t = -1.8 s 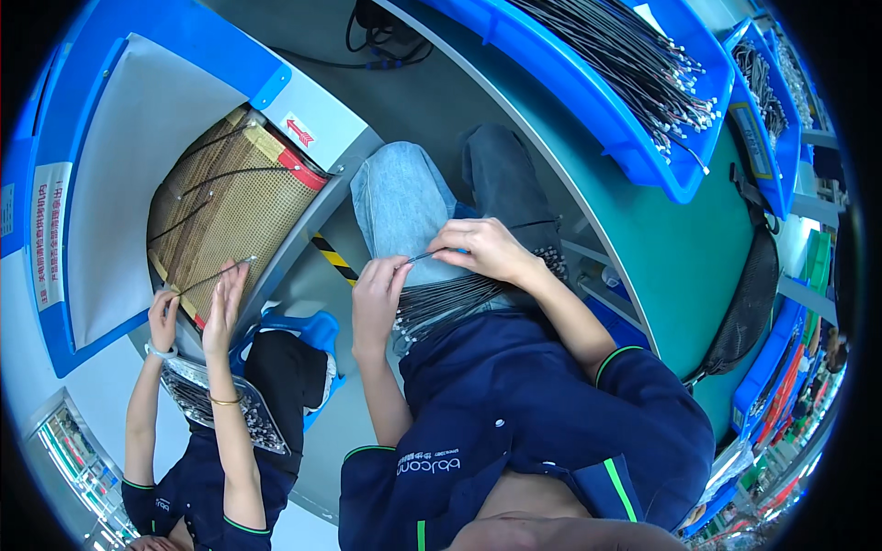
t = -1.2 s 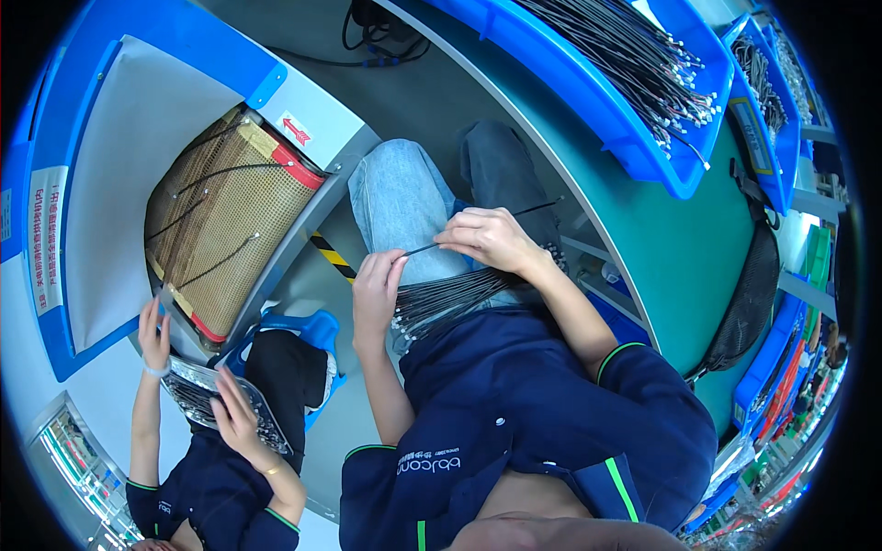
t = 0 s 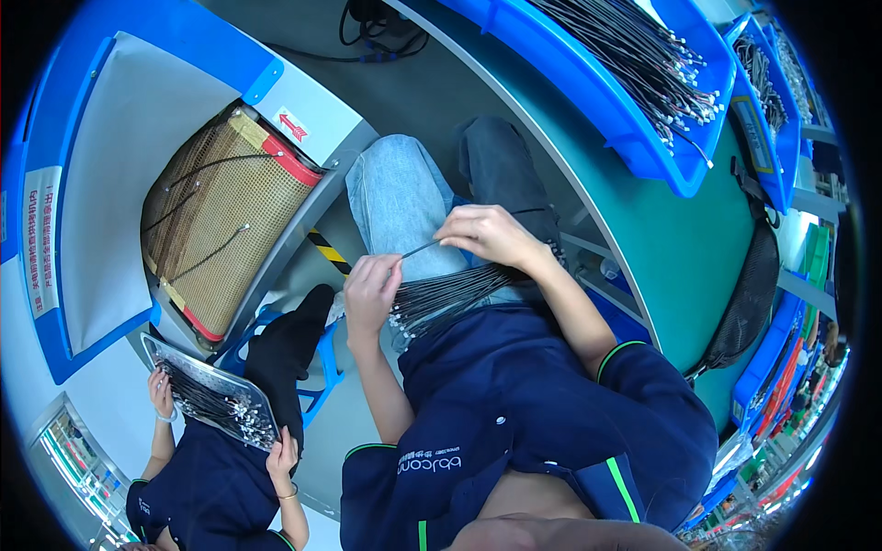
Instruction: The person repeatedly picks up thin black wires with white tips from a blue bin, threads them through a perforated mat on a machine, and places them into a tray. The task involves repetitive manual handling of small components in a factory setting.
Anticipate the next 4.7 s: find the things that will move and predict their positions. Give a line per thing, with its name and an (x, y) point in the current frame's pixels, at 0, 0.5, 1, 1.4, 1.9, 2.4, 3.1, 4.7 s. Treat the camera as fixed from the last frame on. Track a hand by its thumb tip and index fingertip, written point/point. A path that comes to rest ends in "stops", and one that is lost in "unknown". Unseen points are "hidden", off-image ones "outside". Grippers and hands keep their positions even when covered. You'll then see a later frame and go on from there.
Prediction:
thin black wire with white tips: (455, 236) (411, 231) (408, 235) (407, 238) (301, 204) (243, 187) (222, 174) (222, 174)
left hand: (394, 267)/(392, 259) (333, 288)/(329, 283) (326, 289)/(321, 284) (318, 289)/(313, 284) (233, 251)/(230, 247) (194, 221)/(191, 218) (280, 238)/(274, 226) (410, 291)/(409, 285)
right hand: (448, 244)/(444, 236) (488, 211)/(484, 200) (488, 210)/(489, 205) (488, 224)/(489, 218) (395, 192)/(398, 184) (311, 180)/(311, 171) (455, 257)/(455, 247) (479, 272)/(479, 265)

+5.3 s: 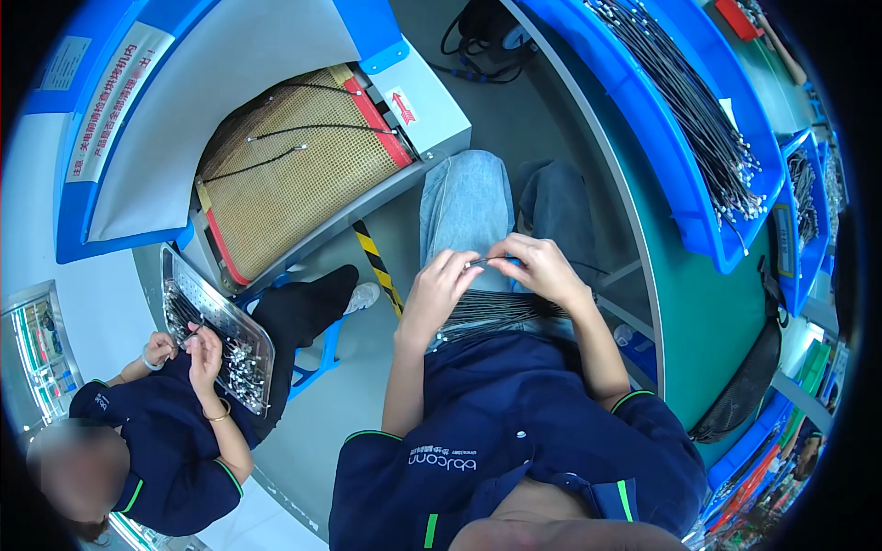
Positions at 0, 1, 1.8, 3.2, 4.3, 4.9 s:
thin black wire with white tips: (496, 260) (462, 243) (461, 235) (438, 227) (418, 179) (318, 144)
left hand: (477, 272)/(474, 262) (449, 266)/(444, 257) (433, 263)/(428, 253) (347, 277)/(346, 271) (316, 210)/(313, 204) (252, 165)/(249, 159)
right hand: (493, 266)/(493, 257) (475, 253)/(466, 245) (460, 253)/(454, 243) (521, 221)/(521, 213) (511, 190)/(514, 181) (391, 155)/(390, 141)

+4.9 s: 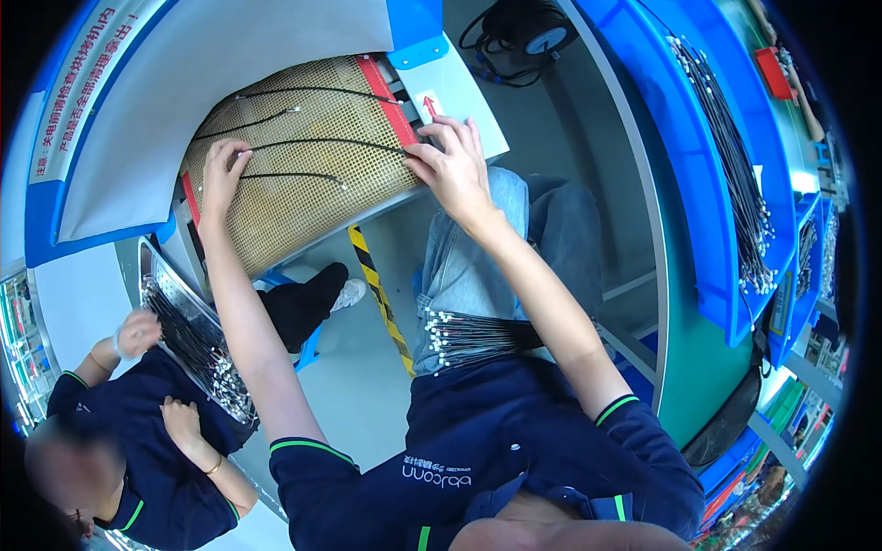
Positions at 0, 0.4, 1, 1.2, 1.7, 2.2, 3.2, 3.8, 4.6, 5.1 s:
thin black wire with white tips: (328, 141) (335, 107) stops
bundle of black wires with white tips: (507, 335) (507, 335) (505, 328) (505, 322) (504, 310) (515, 314) (520, 316) (519, 319) stops
left hand: (247, 153)/(244, 146) (371, 210)/(370, 186) (524, 358)/(515, 321) (518, 356)/(515, 318) (523, 338)/(518, 305) (544, 338)/(537, 306) (530, 343)/(530, 302) (484, 325)/(483, 297) (456, 313)/(455, 303) (474, 297)/(471, 288)
right hand: (410, 164)/(412, 149) (616, 272)/(617, 262) (570, 355)/(569, 353) (571, 357)/(569, 355) (591, 410)/(589, 408) (617, 447)/(613, 444) (571, 448)/(567, 443) (515, 334)/(514, 322) (527, 308)/(526, 297) (504, 297)/(501, 286)

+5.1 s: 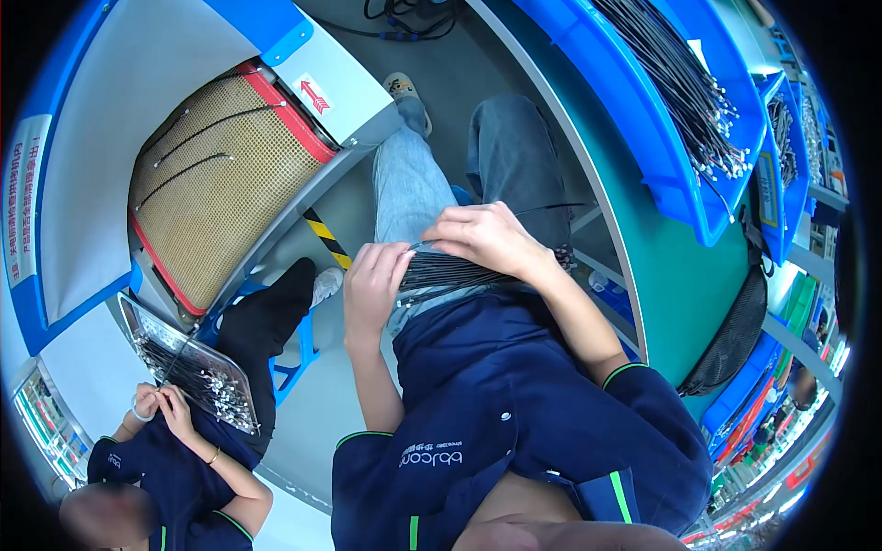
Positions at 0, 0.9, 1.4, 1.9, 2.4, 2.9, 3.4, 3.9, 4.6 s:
thin black wire with white tips: (475, 225) (475, 217) (466, 225) (397, 232) (394, 234) (366, 212) (238, 159) (236, 156) (235, 148)
left hand: (410, 256)/(404, 248) (403, 257)/(396, 249) (396, 257)/(393, 249) (307, 286)/(302, 282) (302, 292)/(297, 289) (280, 264)/(276, 261) (179, 194)/(177, 190) (179, 187)/(173, 177) (382, 255)/(379, 239)
right hand: (439, 249)/(433, 238) (444, 243)/(438, 234) (439, 244)/(436, 236) (488, 206)/(486, 195) (486, 209)/(489, 201) (465, 185)/(465, 175) (310, 148)/(310, 137) (308, 149)/(306, 137) (471, 266)/(478, 253)

